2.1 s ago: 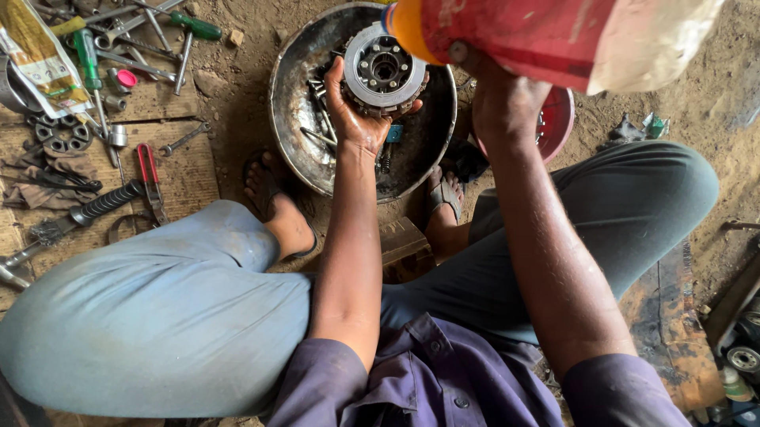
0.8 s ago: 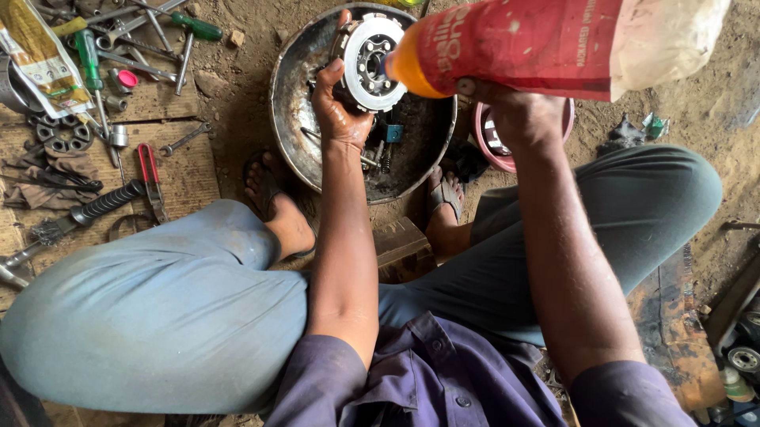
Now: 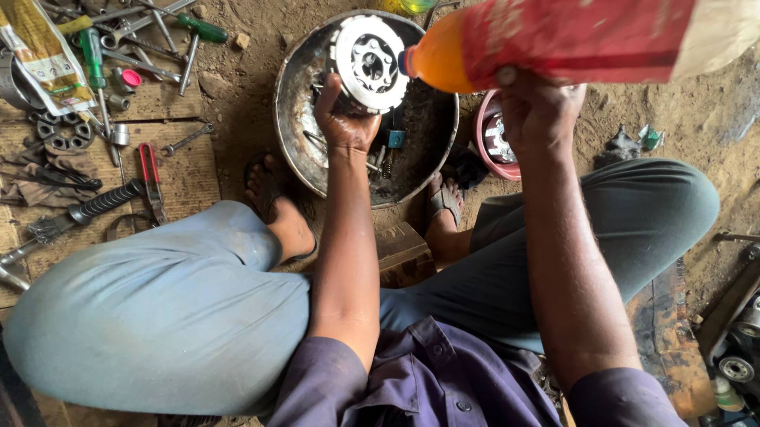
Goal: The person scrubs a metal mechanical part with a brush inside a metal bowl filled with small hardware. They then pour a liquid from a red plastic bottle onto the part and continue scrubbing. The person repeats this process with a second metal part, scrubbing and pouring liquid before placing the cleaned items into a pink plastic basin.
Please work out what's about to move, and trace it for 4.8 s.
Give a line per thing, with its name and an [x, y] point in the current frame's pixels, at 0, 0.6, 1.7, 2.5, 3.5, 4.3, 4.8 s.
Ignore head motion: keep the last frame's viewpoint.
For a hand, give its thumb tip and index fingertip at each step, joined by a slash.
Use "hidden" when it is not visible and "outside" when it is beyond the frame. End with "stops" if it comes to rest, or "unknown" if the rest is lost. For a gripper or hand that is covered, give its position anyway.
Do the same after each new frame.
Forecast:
round metal clutch plate assembly: [367, 65] [376, 63] [378, 40] [382, 41] [375, 44] [363, 35] [364, 36]
plastic bottle with red label and blue cap: [582, 42] [586, 40] [581, 43] [616, 41] [606, 43] [572, 44] [559, 46]
left hand: [335, 80]/[351, 49] [337, 53]/[343, 53] [344, 41]/[372, 29] [343, 35]/[366, 34] [332, 46]/[363, 29] [316, 45]/[369, 37] [323, 44]/[363, 35]
right hand: [511, 72]/[535, 51] [505, 67]/[539, 35] [507, 59]/[549, 32] [543, 38]/[583, 9] [522, 42]/[559, 17] [484, 75]/[515, 31] [458, 81]/[487, 40]

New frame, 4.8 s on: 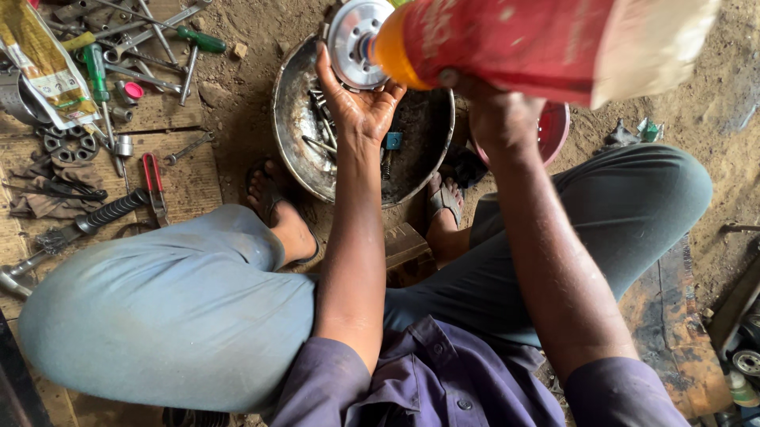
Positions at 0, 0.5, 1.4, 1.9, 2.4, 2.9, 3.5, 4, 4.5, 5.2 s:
round metal clutch plate assembly: [359, 43] [369, 44] [365, 60] [361, 69] [359, 65] [371, 72] [366, 66] [350, 77] [353, 81] [360, 80]
plastic bottle with red label and blue cap: [546, 44] [580, 29] [571, 30] [578, 39] [579, 44] [566, 47] [556, 44] [558, 42] [573, 27] outside
left hand: [319, 52]/[358, 41] [326, 51]/[374, 46] [329, 62]/[358, 56] [310, 62]/[337, 55] [314, 61]/[360, 49] [344, 54]/[362, 50] [345, 56]/[368, 54] [308, 73]/[358, 59] [306, 83]/[350, 49] [337, 63]/[347, 49]
right hand: [450, 82]/[476, 41] [498, 63]/[532, 24] [483, 66]/[509, 29] [485, 79]/[506, 45] [488, 79]/[514, 46] [454, 79]/[474, 56] [461, 78]/[485, 49] [464, 82]/[490, 48] [500, 60]/[531, 28] outside

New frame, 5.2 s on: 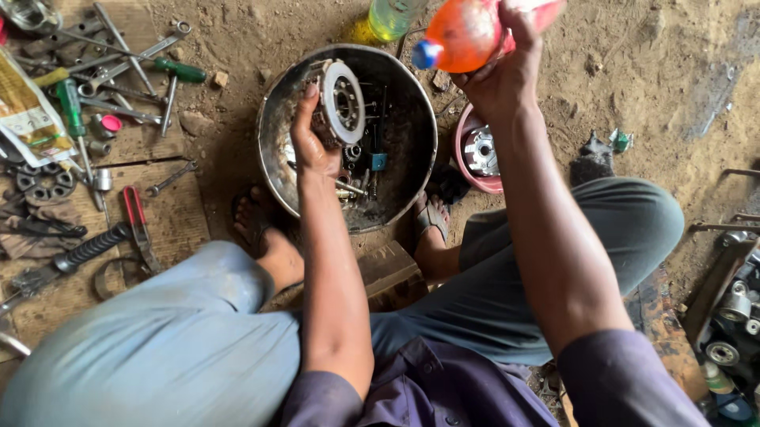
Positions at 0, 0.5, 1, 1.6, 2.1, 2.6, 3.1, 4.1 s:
round metal clutch plate assembly: [337, 104] [319, 72] [291, 76] [390, 106] [510, 147] [508, 146] [513, 150] [492, 154]
plastic bottle with red label and blue cap: [489, 26] [457, 32] [433, 45] [480, 30] stops
left hand: [312, 90]/[322, 71] [322, 81]/[293, 32] [270, 79]/[256, 60] [358, 92]/[372, 85] [497, 127]/[501, 132] [493, 121]/[507, 130] [360, 97]/[352, 102] [293, 120]/[283, 119]
right hand: [511, 9]/[490, 13] [475, 7]/[449, 29] [517, 50]/[520, 57] [620, 112]/[615, 103] [508, 185]/[544, 109] [498, 185]/[535, 109] [506, 183]/[531, 120] [492, 183]/[505, 127]

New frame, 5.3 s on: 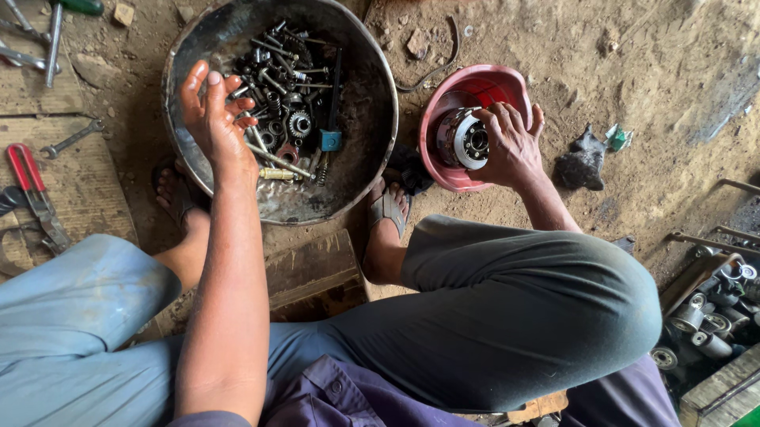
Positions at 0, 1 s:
left hand: [212, 75]/[203, 65] [274, 97]/[263, 87]
right hand: [470, 175]/[479, 110] [467, 126]/[462, 70]

